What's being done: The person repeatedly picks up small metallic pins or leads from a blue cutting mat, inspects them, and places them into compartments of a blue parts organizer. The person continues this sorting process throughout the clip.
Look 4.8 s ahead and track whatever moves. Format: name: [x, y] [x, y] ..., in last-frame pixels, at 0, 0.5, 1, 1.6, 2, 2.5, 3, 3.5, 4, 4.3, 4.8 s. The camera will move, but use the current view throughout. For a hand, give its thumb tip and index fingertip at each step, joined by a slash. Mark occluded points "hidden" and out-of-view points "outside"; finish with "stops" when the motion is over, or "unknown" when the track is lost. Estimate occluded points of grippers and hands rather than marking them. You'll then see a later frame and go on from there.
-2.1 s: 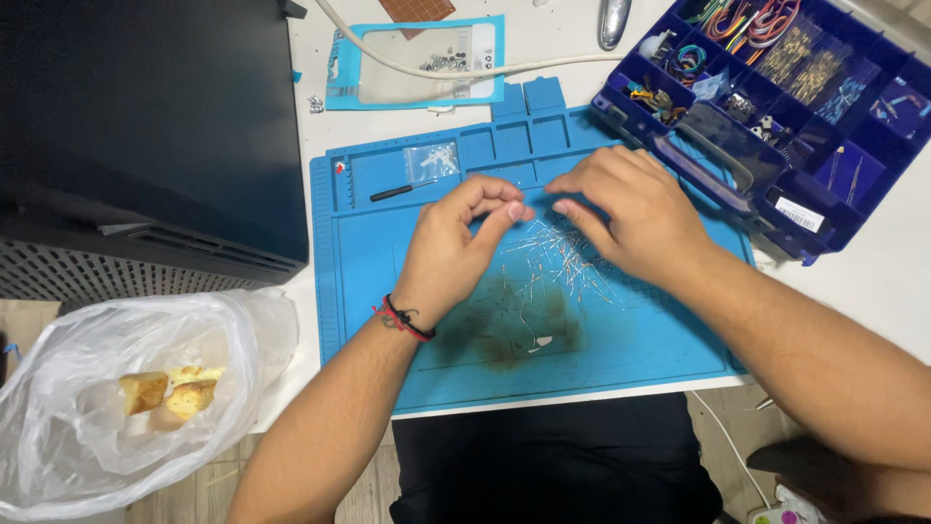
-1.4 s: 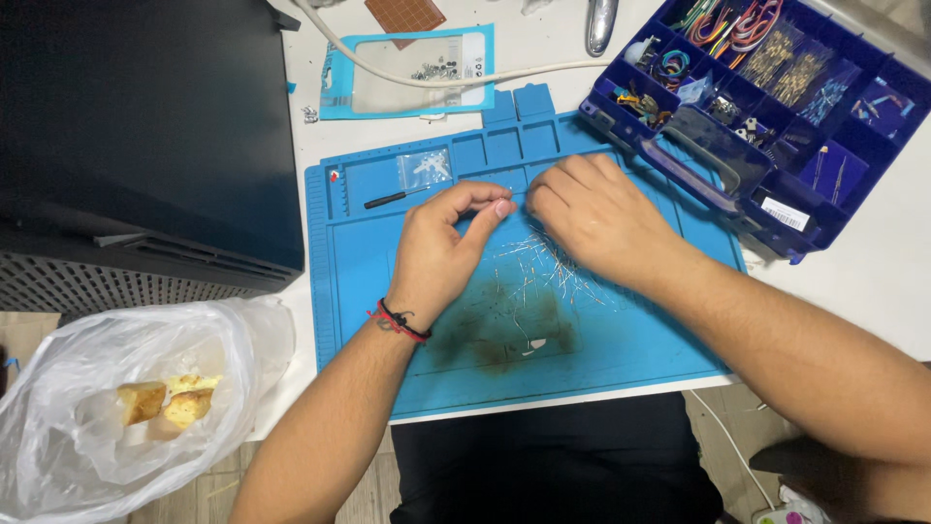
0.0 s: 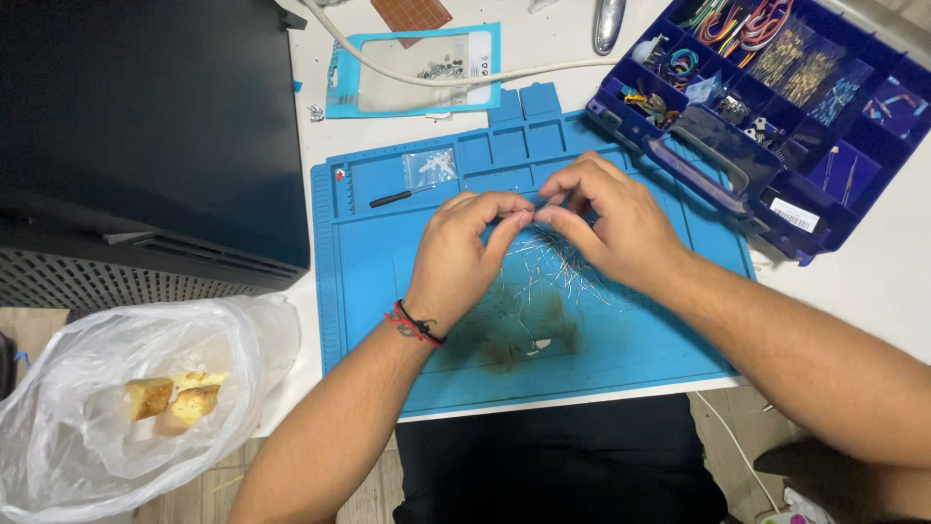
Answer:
left hand: [526, 216]/[530, 208] [527, 216]/[527, 212] [527, 218]/[534, 207] [539, 231]/[546, 226] [544, 234]/[551, 224] [540, 235]/[542, 233] [537, 232]/[539, 228] [505, 229]/[509, 214] [505, 292]/[480, 275] [509, 281]/[498, 282] [507, 272]/[496, 279]
right hand: [545, 209]/[548, 197] [543, 213]/[547, 209] [542, 205]/[540, 197] [541, 214]/[538, 212] [550, 207]/[547, 205] [866, 9]/outside [872, 23]/outside [582, 277]/[556, 222] [557, 280]/[564, 245] [552, 266]/[563, 256] [556, 233]/[546, 213]

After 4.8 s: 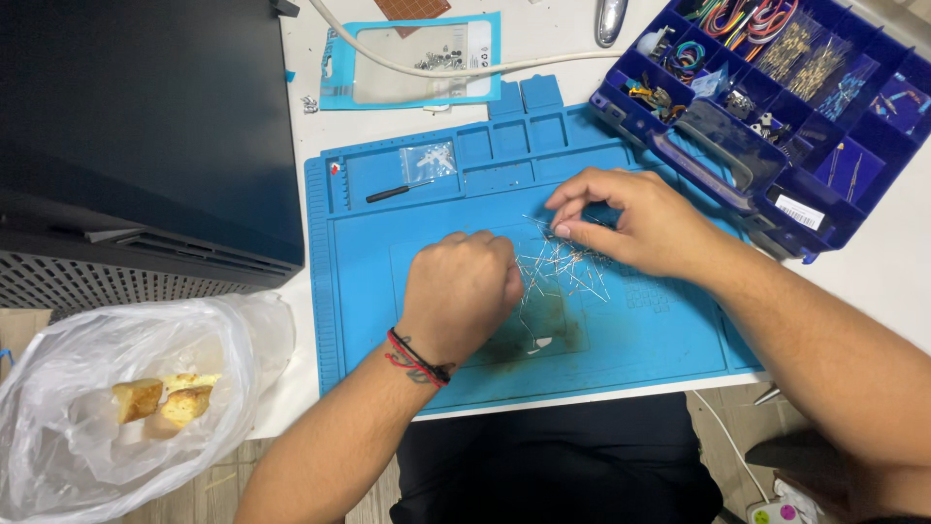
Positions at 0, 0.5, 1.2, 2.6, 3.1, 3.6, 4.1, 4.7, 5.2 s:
thin metal leads: [550, 227] [541, 221] [547, 227] [544, 209] [547, 216] [550, 215] [562, 187] [548, 218] [548, 217]
left hand: [507, 269]/[495, 276] [513, 229]/[513, 238] [543, 238]/[537, 233] [543, 218]/[542, 208] [538, 223]/[538, 222] [535, 227]/[535, 223] [525, 207]/[527, 201] [543, 228]/[545, 211] [542, 224]/[548, 208]
right hand: [558, 229]/[548, 209] [554, 229]/[551, 201] [552, 229]/[550, 213] [552, 210]/[560, 201] [552, 218]/[555, 213] [559, 224]/[566, 214] [578, 191]/[585, 181] [552, 211]/[550, 210] [553, 210]/[554, 202]

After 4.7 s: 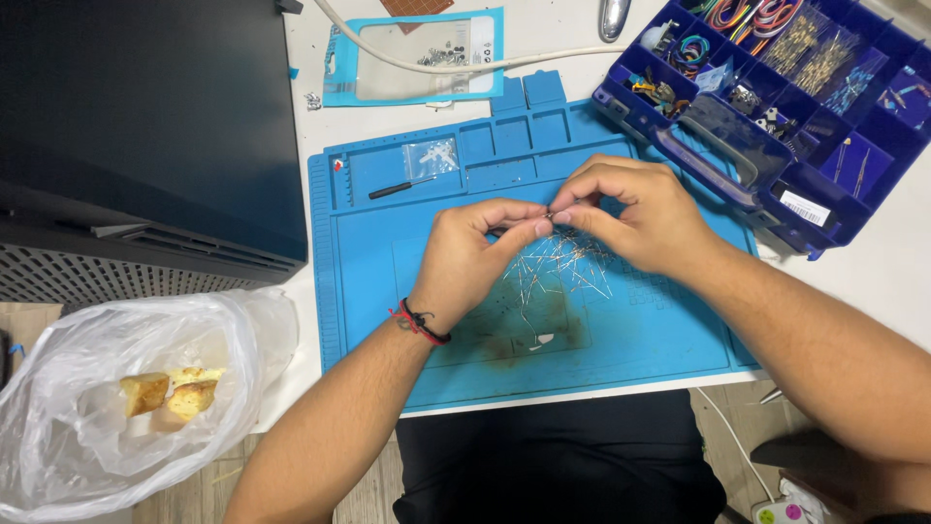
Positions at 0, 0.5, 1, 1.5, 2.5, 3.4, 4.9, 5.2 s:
left hand: [545, 225]/[547, 209] [544, 222]/[551, 206] [541, 222]/[556, 210] [542, 223]/[559, 214] [551, 231]/[551, 211] [501, 323]/[535, 250] [517, 256]/[528, 244] [525, 282]/[525, 262]
right hand: [554, 209]/[552, 208] [555, 208]/[556, 199] [556, 214]/[548, 182] [553, 212]/[553, 200] [848, 14]/[867, 1] [610, 291]/[608, 191] [557, 275]/[567, 265] [550, 266]/[565, 260]

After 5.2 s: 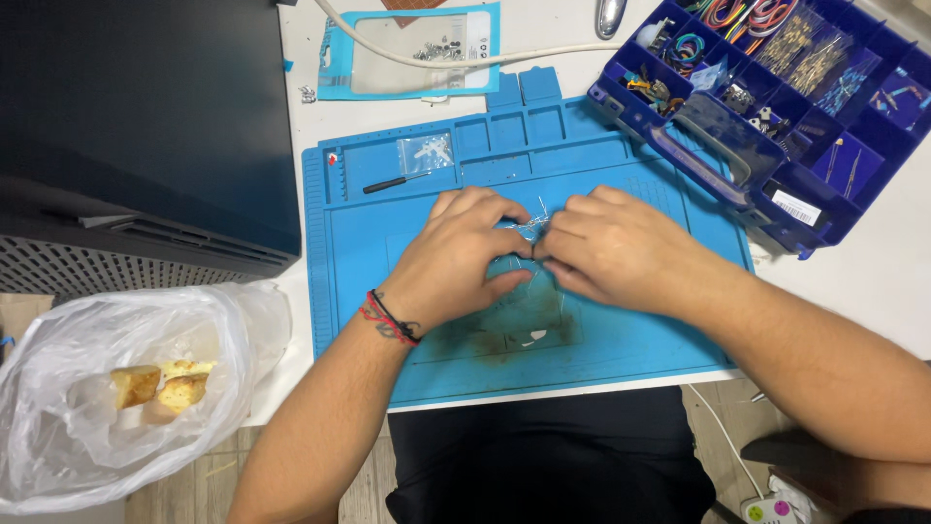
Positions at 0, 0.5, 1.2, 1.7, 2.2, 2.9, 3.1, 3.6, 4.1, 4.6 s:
thin metal leads: hidden hidden [542, 233] [545, 222] [544, 229] [543, 220] [544, 226] [548, 234] [551, 253] [491, 179]
left hand: [519, 278]/[520, 259] [541, 280]/[538, 271] [537, 240]/[538, 229] [538, 228]/[530, 226] [538, 237]/[528, 233] [529, 219]/[527, 215] [534, 229]/[538, 225] [543, 241]/[554, 232] [553, 259]/[561, 256] [493, 182]/[488, 178]
right hand: [545, 262]/[559, 257] [560, 235]/[569, 234] [540, 235]/[549, 228] [550, 219]/[551, 216] [551, 220]/[553, 219] [551, 219]/[554, 216] [548, 224]/[553, 221] [548, 234]/[554, 228] [546, 254]/[555, 244] [506, 254]/[508, 237]

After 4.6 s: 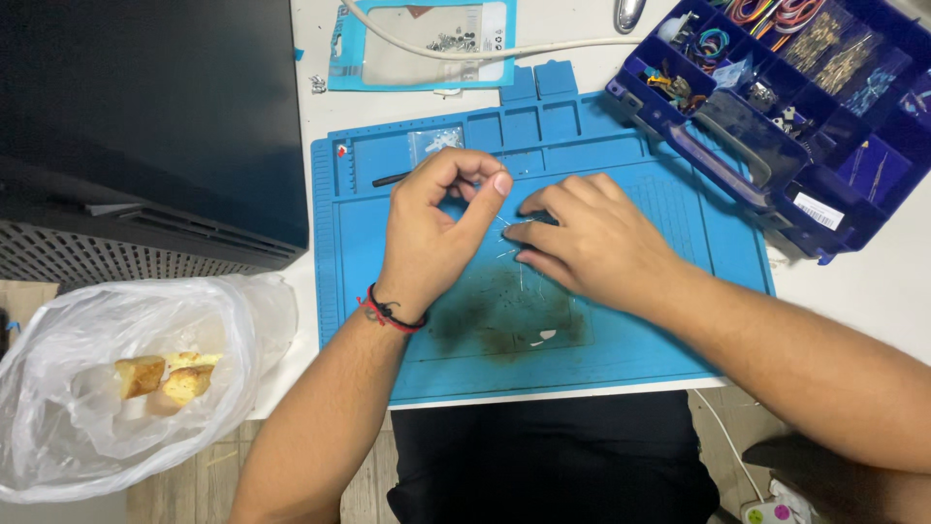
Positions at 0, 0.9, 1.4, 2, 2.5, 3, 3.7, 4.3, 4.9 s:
thin metal leads: [506, 175] [507, 178] [517, 181] [542, 200] [548, 203] [552, 209] [553, 209] [548, 210] [535, 190]
left hand: [509, 178]/[504, 173] [507, 179]/[505, 177] [515, 184]/[515, 182] [544, 205]/[534, 201] [544, 207]/[539, 200] [556, 218]/[549, 205] [540, 213]/[549, 188] [549, 218]/[547, 200] [528, 194]/[526, 183]
right hand: [518, 251]/[520, 234] [517, 258]/[532, 254] [559, 202]/[555, 196] [560, 197]/[550, 191] [557, 204]/[552, 197] [554, 209]/[554, 201] [561, 200]/[565, 197] [546, 228]/[558, 205] [566, 195]/[567, 192]

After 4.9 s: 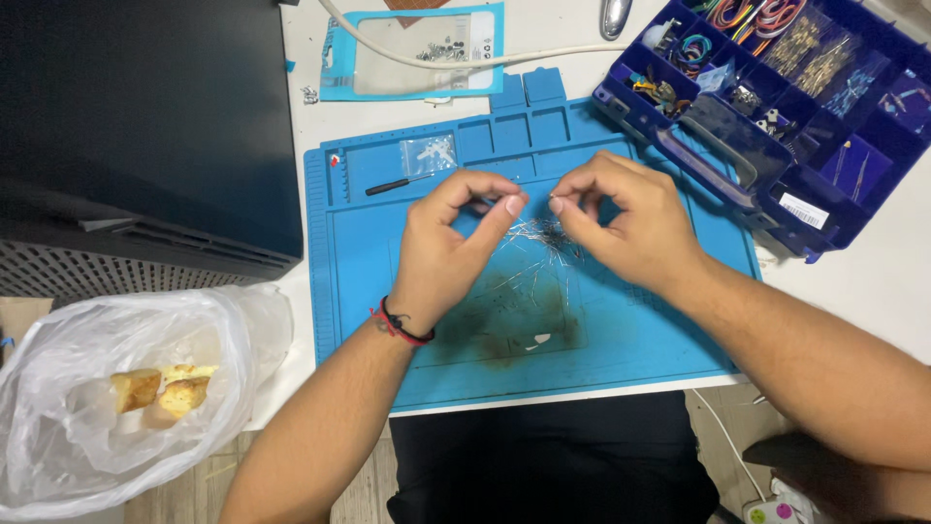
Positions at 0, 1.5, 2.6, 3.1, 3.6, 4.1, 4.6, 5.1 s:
thin metal leads: [525, 196] [539, 216] [509, 193] [534, 209] [545, 215] [542, 211] [540, 213] [529, 199]
left hand: [518, 200]/[516, 190] [523, 219]/[530, 215] [505, 199]/[510, 191] [532, 217]/[535, 199] [544, 220]/[545, 205] [537, 214]/[534, 208] [533, 211]/[534, 213] [528, 202]/[521, 194]
right hand: [556, 200]/[557, 198] [552, 212]/[555, 209] [528, 271]/[542, 268] [558, 211]/[548, 213] [551, 218]/[551, 197] [539, 222]/[538, 197] [549, 219]/[547, 222] [556, 196]/[554, 193]

